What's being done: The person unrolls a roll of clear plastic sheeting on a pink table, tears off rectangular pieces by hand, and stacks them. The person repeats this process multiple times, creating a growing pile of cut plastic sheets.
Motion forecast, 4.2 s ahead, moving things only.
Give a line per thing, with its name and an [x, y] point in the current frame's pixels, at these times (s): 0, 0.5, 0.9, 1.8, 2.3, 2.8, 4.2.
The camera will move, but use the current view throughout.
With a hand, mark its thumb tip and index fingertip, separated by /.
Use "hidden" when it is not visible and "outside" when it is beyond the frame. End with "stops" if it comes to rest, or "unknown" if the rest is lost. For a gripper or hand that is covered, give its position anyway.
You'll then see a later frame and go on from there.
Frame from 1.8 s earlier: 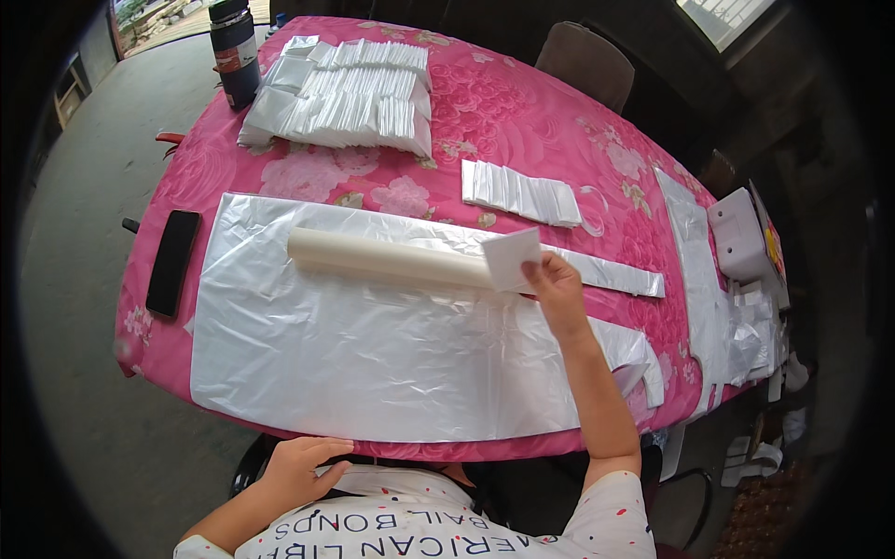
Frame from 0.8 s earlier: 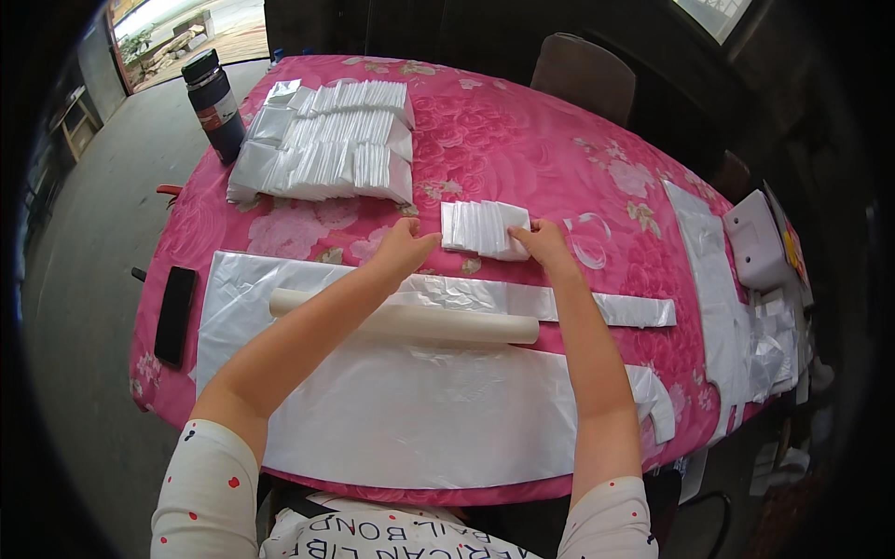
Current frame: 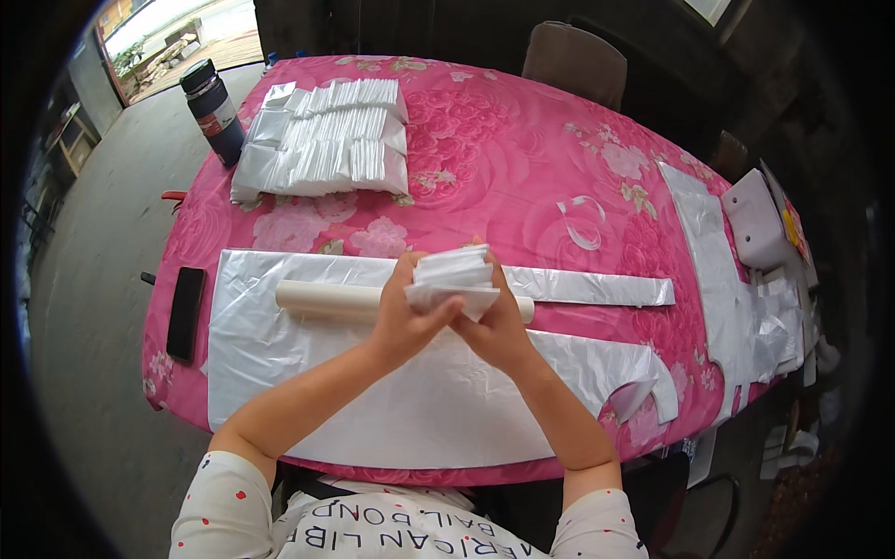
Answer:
small bundle of folded plastic sheets: [453, 279] [426, 401] [426, 408] [424, 383] [468, 135] [419, 101] [413, 104]
left hand: [463, 302]/[438, 262] [437, 418]/[418, 367] [429, 415]/[417, 377] [430, 410]/[422, 363] [400, 411]/[393, 357] [383, 408]/[388, 352] [389, 405]/[391, 360]
right hand: [438, 310]/[466, 247] [415, 416]/[446, 351] [416, 407]/[427, 368] [432, 398]/[432, 376] [483, 148]/[479, 150] [434, 101]/[433, 108] [420, 130]/[454, 97]

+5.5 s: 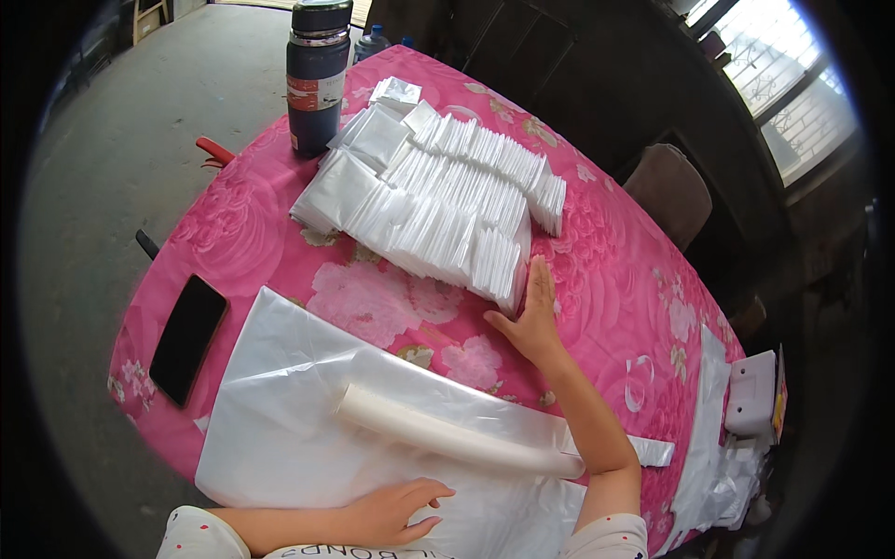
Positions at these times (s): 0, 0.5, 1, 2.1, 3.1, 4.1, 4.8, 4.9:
cream rolling tube: [466, 443] [466, 443] [540, 317] [565, 190] [542, 360] [468, 484] stops
left hand: [436, 522]/[450, 493] [439, 511]/[451, 486] [436, 515]/[448, 492] [430, 518]/[441, 496] [426, 502]/[439, 481] [321, 317]/[321, 269] [512, 210]/[531, 187] [515, 206]/[529, 180]
right hand: [486, 315]/[539, 259] [509, 421]/[520, 369] [584, 366]/[604, 330] [583, 217]/[581, 190] [560, 440]/[570, 397] [509, 484]/[532, 447] [531, 226]/[560, 204] [537, 225]/[556, 207]

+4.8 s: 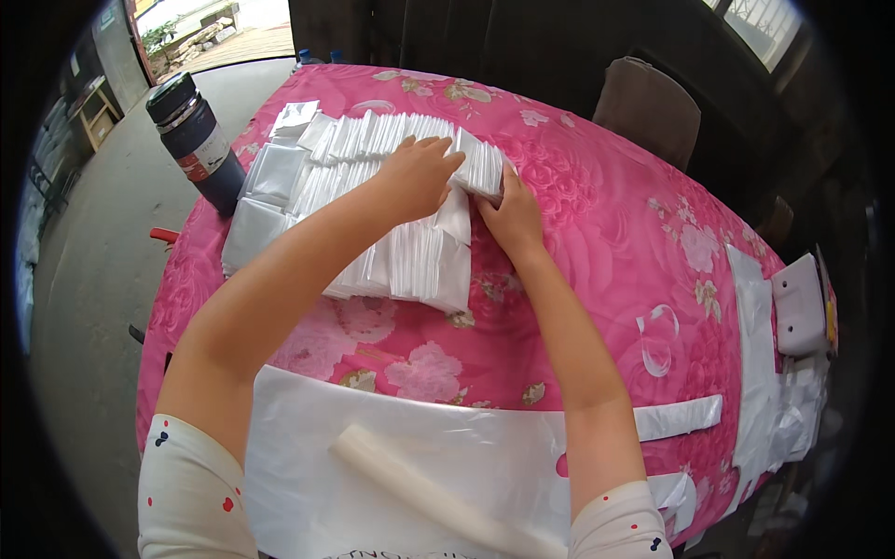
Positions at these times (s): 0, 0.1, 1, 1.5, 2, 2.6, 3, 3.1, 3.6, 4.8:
cream rolling tube: [447, 507] [447, 507] [447, 507] [447, 507] [447, 507] [447, 507] [447, 508] [453, 519] [479, 521] [560, 523]
left hand: [442, 191]/[457, 158] [449, 185]/[458, 150] [461, 190]/[476, 134] [458, 193]/[467, 137] [454, 185]/[471, 143] [340, 339]/[344, 268] [339, 497]/[325, 458] [336, 494]/[319, 454] [325, 481]/[291, 435] [319, 551]/[330, 529]
right hand: [483, 198]/[510, 163] [489, 195]/[507, 168] [480, 192]/[508, 162] [488, 199]/[511, 164] [485, 201]/[504, 159] [523, 298]/[533, 256] [494, 546]/[505, 517] [483, 549]/[499, 522] [479, 541]/[512, 515] [547, 539]/[576, 513]

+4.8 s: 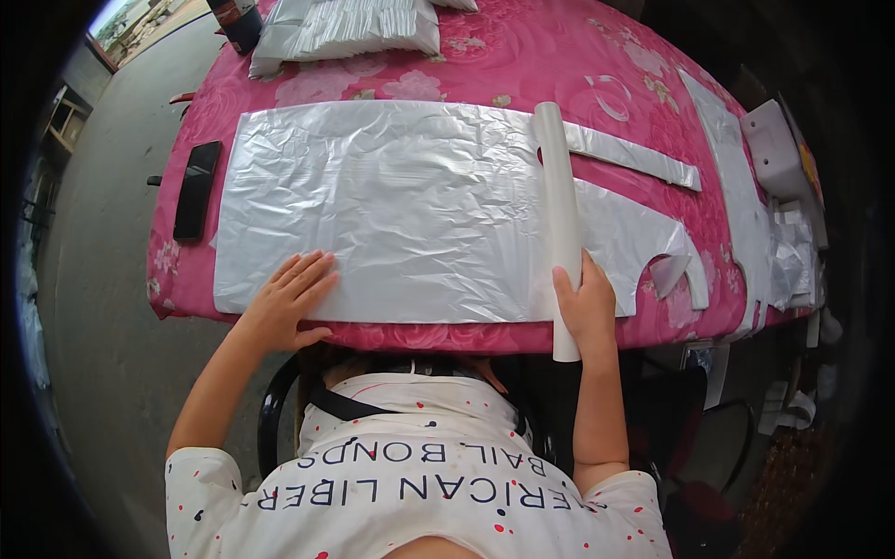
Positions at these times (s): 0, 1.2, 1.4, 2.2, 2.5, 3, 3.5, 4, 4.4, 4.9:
cream rolling tube: [562, 224] [466, 256] [531, 255] [507, 244] [480, 238] [476, 242] [483, 248] [491, 248] [489, 241] [489, 241]
thin translucent plastic apron sheet: [427, 217] [427, 217] [427, 217] [427, 217] [427, 217] [427, 217] [427, 217] [511, 220] [541, 242] [537, 248]
left hand: [322, 323]/[333, 272] [270, 222]/[259, 178] [272, 182]/[253, 149] [468, 284]/[479, 220] [489, 280]/[499, 233] [486, 281]/[499, 239] [492, 292]/[505, 251] [506, 293]/[521, 246] [505, 256]/[513, 262] [500, 276]/[495, 286]
right hand: [558, 270]/[581, 247] [467, 331]/[491, 264] [528, 321]/[559, 265] [504, 306]/[524, 263] [548, 266]/[565, 228] [708, 285]/[724, 275] [672, 258]/[677, 244] [668, 260]/[676, 260] [514, 296]/[528, 277] [508, 296]/[517, 280]

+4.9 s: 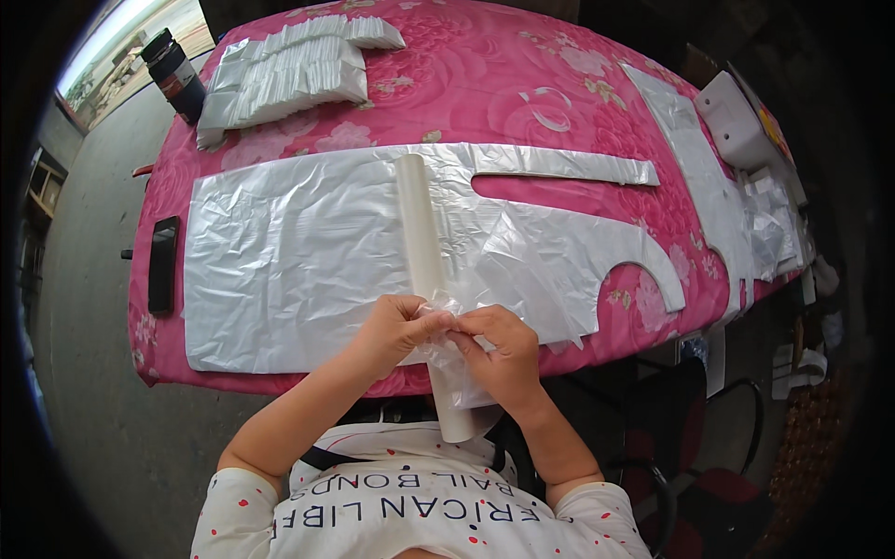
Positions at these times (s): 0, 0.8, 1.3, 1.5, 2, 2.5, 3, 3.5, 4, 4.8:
cream rolling tube: [428, 284] [428, 284] [441, 287] [461, 286] [457, 289] [459, 285] [459, 285] [459, 285] [453, 279] [269, 301]
thin translucent plastic apron sheet: [489, 279] [437, 274] [325, 273] [334, 265] [334, 265] [342, 250] [340, 246] [309, 257] [334, 257] [241, 282]
left hand: [447, 317]/[446, 326] [333, 282]/[342, 289] [206, 274]/[204, 263] [319, 284]/[324, 253] [438, 305]/[435, 255] [439, 305]/[436, 255] [446, 303]/[441, 255] [392, 217]/[403, 198] [367, 173]/[408, 185] [168, 383]/[190, 372]
right hand: [456, 336]/[461, 320] [555, 350]/[567, 331] [448, 408]/[457, 398] [457, 405]/[467, 400] [465, 363]/[485, 368] [477, 143]/[467, 148] [261, 224]/[267, 198] [324, 306]/[310, 233] [475, 338]/[467, 288] [279, 349]/[260, 307]

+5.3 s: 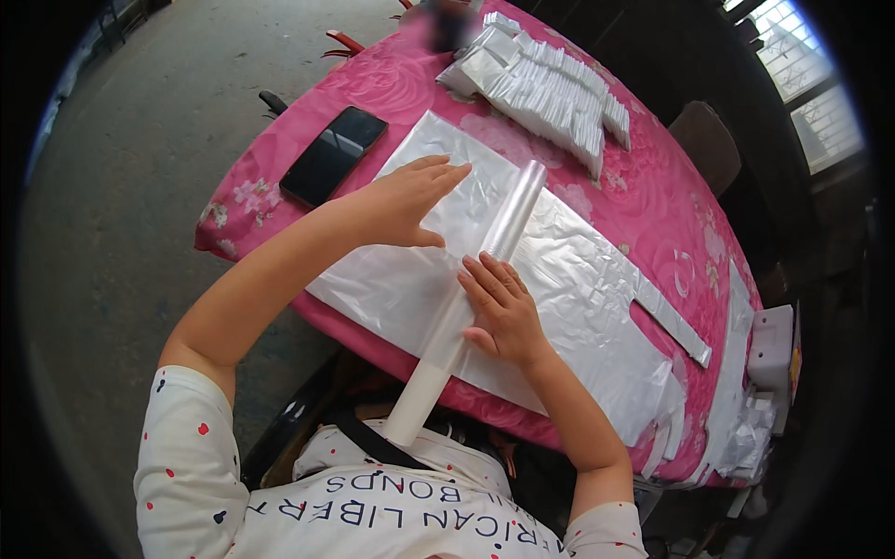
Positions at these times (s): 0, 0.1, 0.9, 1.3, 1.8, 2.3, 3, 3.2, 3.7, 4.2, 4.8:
cream rolling tube: [470, 291] [479, 291] [399, 254] [402, 259] [537, 294] [535, 317] [466, 360] [457, 361] [397, 411] [550, 352] [535, 346]
thin translucent plastic apron sheet: [454, 259] [462, 259] [406, 230] [413, 229] [549, 259] [523, 311] [487, 349] [482, 348] [590, 323] [548, 306] [550, 304]
left hand: [436, 230]/[471, 174] [445, 245]/[470, 198] [329, 329]/[312, 278] [357, 400]/[353, 349] [466, 437]/[467, 408] [489, 417]/[474, 377] [416, 429]/[404, 410] [408, 432]/[402, 414] [328, 444]/[335, 423] [516, 368]/[545, 343] [485, 433]/[516, 384]
right hand: [459, 329]/[462, 273] [471, 338]/[477, 281] [365, 263]/[367, 217] [389, 222]/[444, 185] [562, 279]/[533, 237] [527, 328]/[515, 296] [586, 284]/[569, 292] [565, 297]/[561, 305] [654, 300]/[649, 307] [600, 264]/[597, 270] [557, 332]/[570, 300]

